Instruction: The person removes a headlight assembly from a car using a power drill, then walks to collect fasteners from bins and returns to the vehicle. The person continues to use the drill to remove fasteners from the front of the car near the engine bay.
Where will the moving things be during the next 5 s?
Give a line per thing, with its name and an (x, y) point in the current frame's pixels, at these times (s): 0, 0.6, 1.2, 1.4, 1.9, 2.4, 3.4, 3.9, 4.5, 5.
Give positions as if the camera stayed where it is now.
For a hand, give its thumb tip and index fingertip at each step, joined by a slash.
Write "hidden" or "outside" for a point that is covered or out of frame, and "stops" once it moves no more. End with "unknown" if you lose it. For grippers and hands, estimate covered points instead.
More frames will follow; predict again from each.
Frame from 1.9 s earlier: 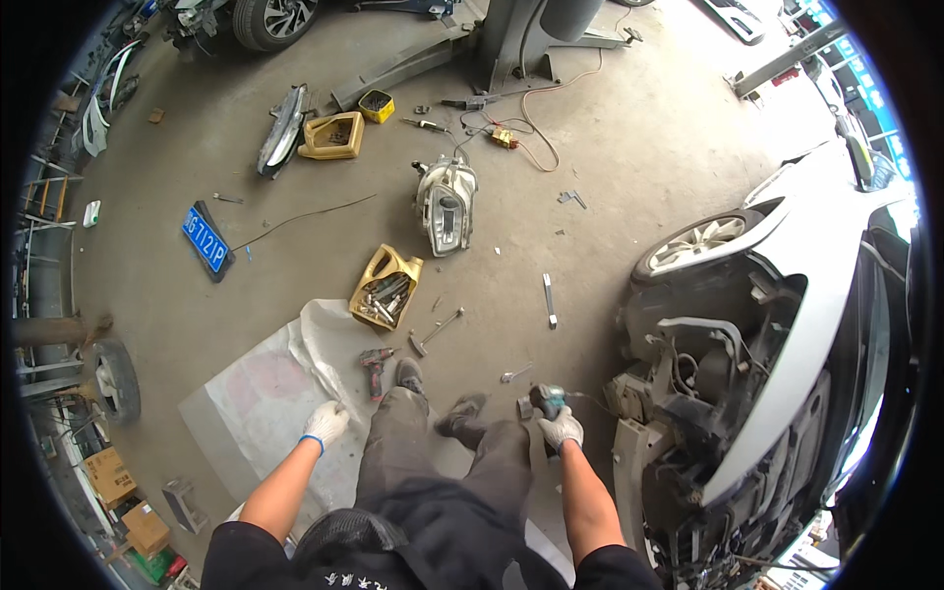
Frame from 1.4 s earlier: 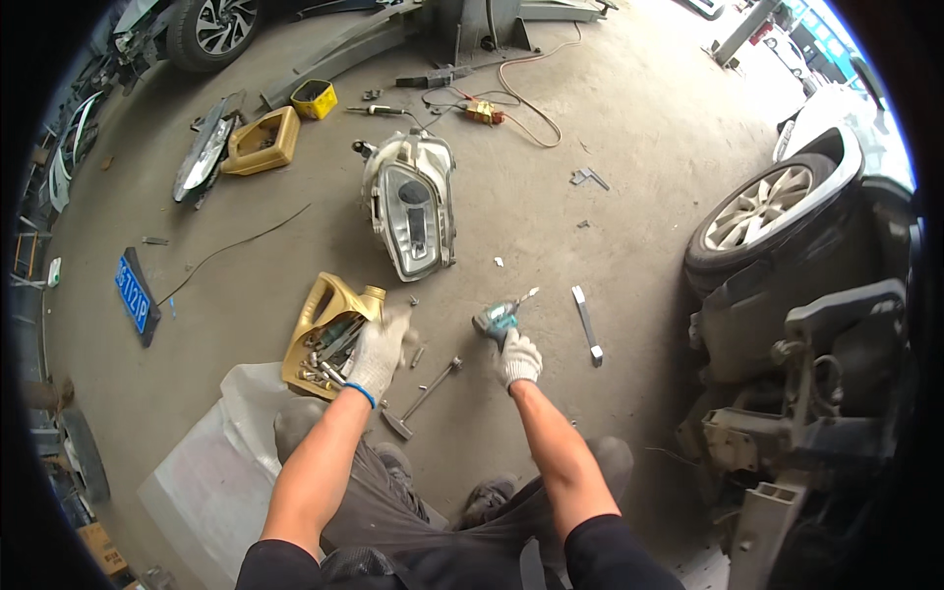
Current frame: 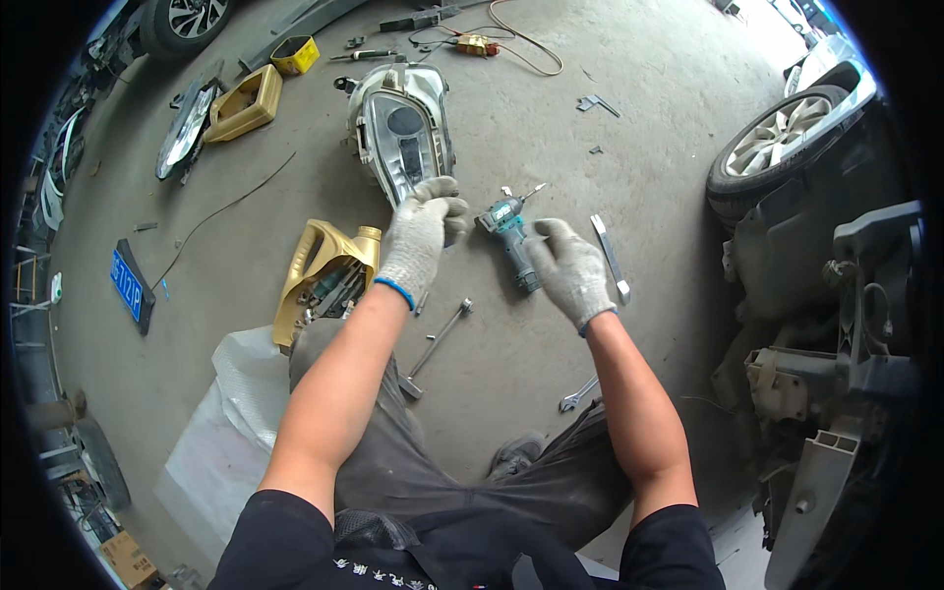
black and red cordless drill: (330, 438) (330, 438) hidden hidden hidden (231, 214) hidden hidden hidden hidden
left hand: (446, 203)/(456, 187) (543, 189)/(550, 179) (321, 372)/(315, 361) (315, 360)/(305, 345) (298, 354)/(273, 329) (202, 220)/(180, 201) unknown
right hand: (532, 242)/(542, 231) (574, 236)/(573, 233) (513, 235)/(525, 237) (456, 254)/(459, 250) (470, 215)/(472, 203) (626, 442)/(633, 441) unknown

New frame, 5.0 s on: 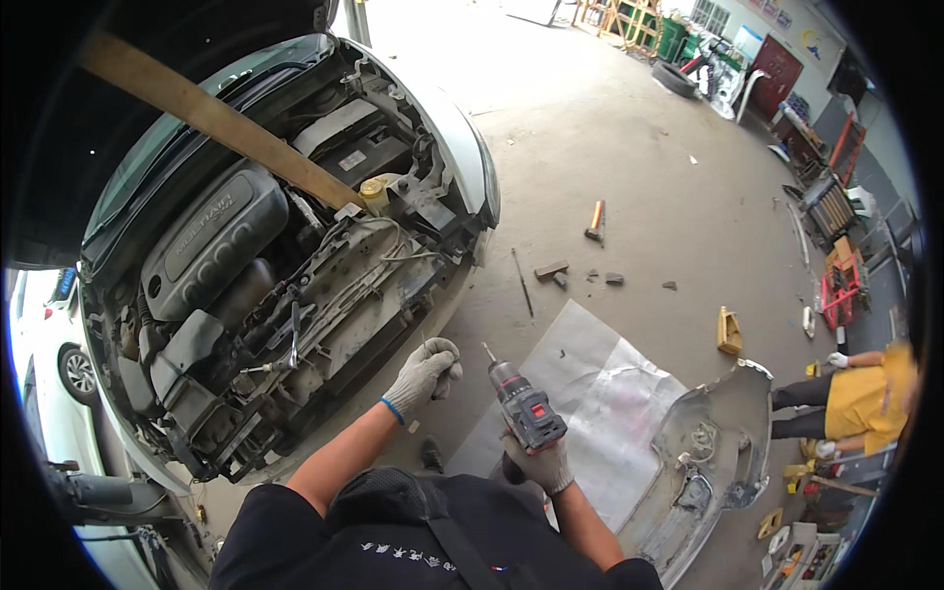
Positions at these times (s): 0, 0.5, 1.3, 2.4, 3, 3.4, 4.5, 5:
black and red cordless drill: (527, 410) (539, 295) (546, 291) (525, 319) (496, 313) (495, 307) (479, 304) (478, 305)
thin metal drill bit: (423, 338) (464, 306) (454, 285) (450, 281) (438, 287) (444, 295) hidden hidden
left hand: (449, 355)/(454, 354) (495, 317)/(499, 315) (479, 292)/(482, 290) (469, 282)/(476, 277) (456, 280)/(458, 277) (456, 286)/(454, 283) (430, 293)/(441, 288) (404, 317)/(397, 312)
right hand: (505, 438)/(507, 419) (536, 317)/(538, 279) (552, 312)/(544, 276) (541, 331)/(527, 294) (502, 320)/(497, 290) (497, 307)/(488, 287) (484, 307)/(475, 286) (481, 307)/(473, 290)

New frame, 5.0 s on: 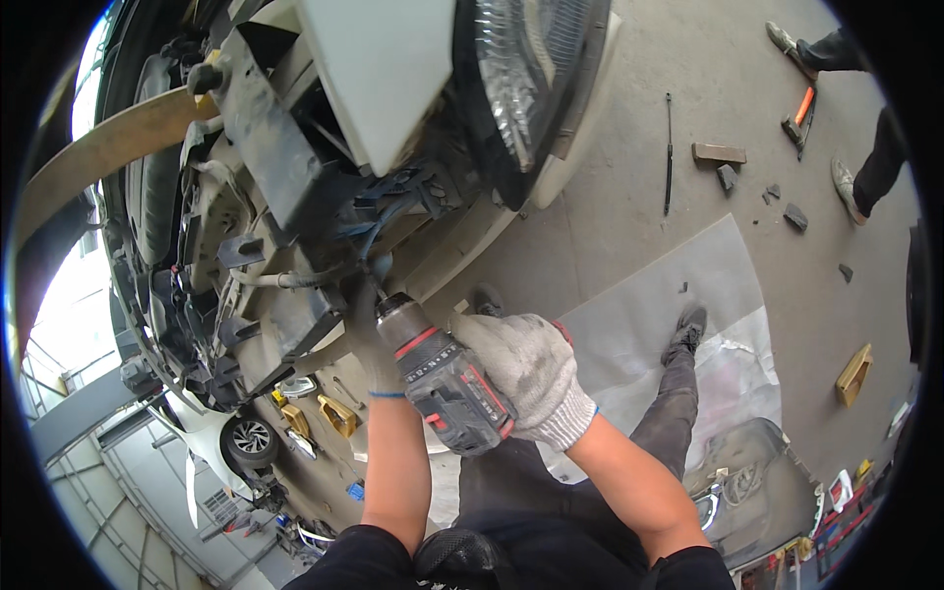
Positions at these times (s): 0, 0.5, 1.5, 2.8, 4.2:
black and red cordless drill: (444, 381) (459, 386) (471, 387) (537, 369) (487, 357)
left hand: (361, 284)/(359, 261) (321, 248)/(352, 245) (346, 251)/(377, 248) (432, 249)/(438, 251) (427, 259)/(422, 245)
right hand: (458, 376)/(459, 321) (459, 390)/(460, 331) (476, 376)/(471, 332) (506, 357)/(513, 323) (492, 344)/(489, 298)

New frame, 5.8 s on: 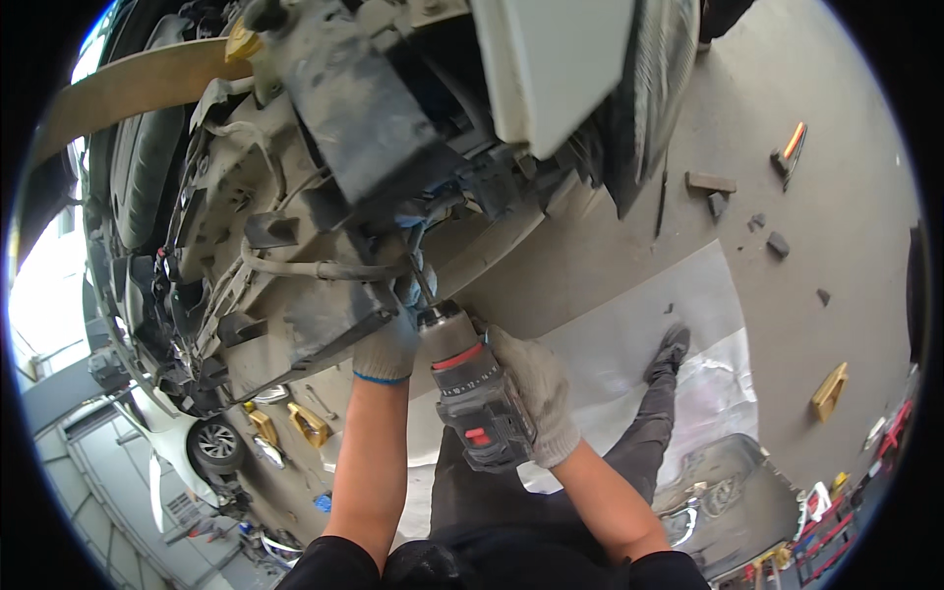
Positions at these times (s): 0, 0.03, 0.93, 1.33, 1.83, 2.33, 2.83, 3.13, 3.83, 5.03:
black and red cordless drill: (475, 395) (476, 393) (475, 380) (510, 373) (577, 372) (667, 437) (658, 503) (664, 496) (613, 413) (695, 438)
thin metal drill bit: hidden hidden hidden hidden hidden (467, 331) (393, 394) (262, 208) hidden hidden
left hand: (389, 251)/(392, 236) (386, 249)/(392, 237) (355, 278)/(364, 269) (409, 261)/(423, 229) (431, 248)/(460, 247) (513, 331)/(553, 333) (467, 367)/(526, 394) (263, 214)/(272, 203) (315, 239)/(324, 231) (419, 228)/(402, 215)
right hand: (482, 377)/(493, 331) (483, 375)/(493, 330) (487, 377)/(493, 314) (518, 367)/(521, 309) (553, 382)/(573, 318) (611, 470)/(630, 420) (651, 521)/(670, 469) (655, 523)/(662, 465) (580, 461)/(595, 420) (668, 478)/(694, 433)

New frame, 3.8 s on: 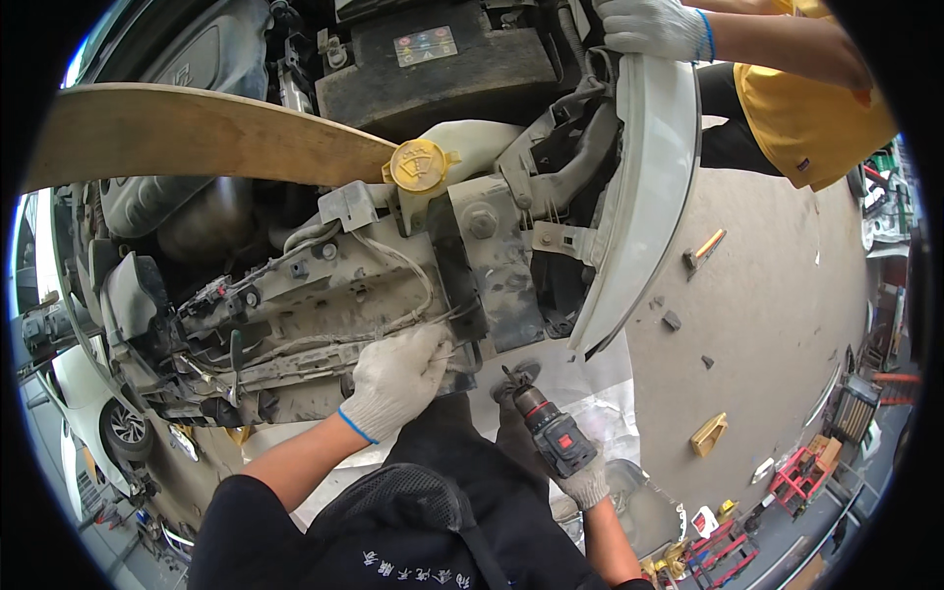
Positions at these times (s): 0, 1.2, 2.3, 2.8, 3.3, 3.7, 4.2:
black and red cordless drill: (555, 434) (594, 451) (581, 455) (557, 445) (534, 426) (516, 432) (502, 428)
left hand: (444, 348)/(441, 339) (455, 319)/(440, 304) (461, 342)/(448, 312) (472, 368)/(469, 359) (475, 389)/(474, 371) (442, 435)/(441, 429) (446, 442)/(445, 444)
right hand: (536, 459)/(545, 437) (580, 472)/(594, 448) (559, 477)/(573, 455) (533, 467)/(549, 433) (510, 449)/(533, 400) (503, 451)/(541, 394) (495, 437)/(525, 386)

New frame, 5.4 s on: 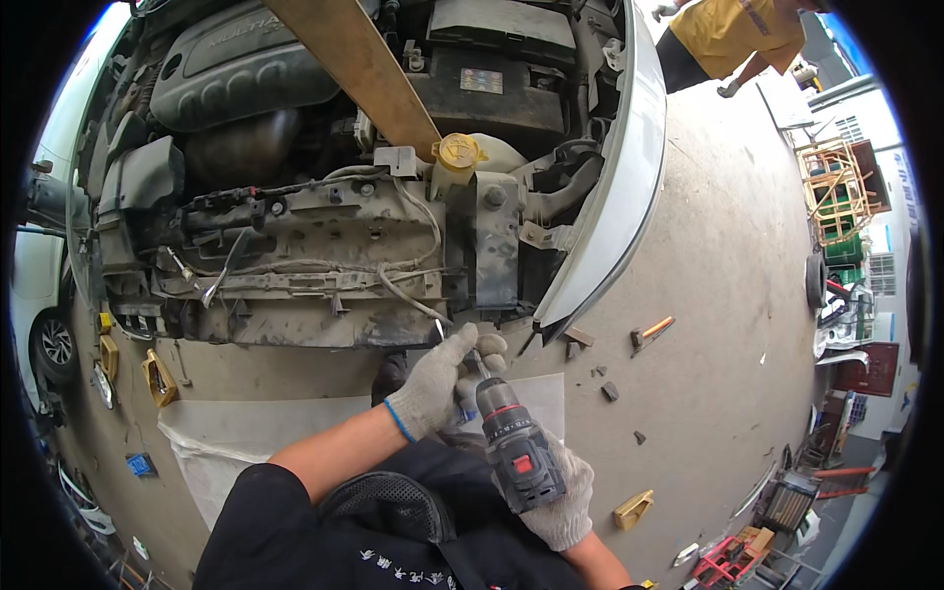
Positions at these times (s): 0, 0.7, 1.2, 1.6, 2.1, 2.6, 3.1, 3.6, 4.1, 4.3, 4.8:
black and red cordless drill: (516, 448) (494, 393) (484, 356) (488, 356) (493, 348) (493, 334) (490, 340) (484, 347) stops
thin metal drill bit: (440, 330) (444, 304) hidden hidden hidden hidden hidden hidden hidden hidden hidden
left hand: (467, 322)/(494, 345) (467, 305)/(485, 318) (462, 308)/(470, 327) (465, 299)/(473, 314) (448, 318)/(450, 317) (424, 317)/(432, 280) (425, 318)/(431, 286) stops
right hand: (499, 473)/(527, 436) (467, 427)/(494, 386) (449, 376)/(472, 361) (458, 386)/(489, 354) (467, 375)/(501, 349) (475, 360)/(504, 341) (476, 357)/(498, 341) (477, 365)/(502, 335) (478, 367)/(502, 332) (469, 363)/(498, 334) (465, 366)/(496, 341)

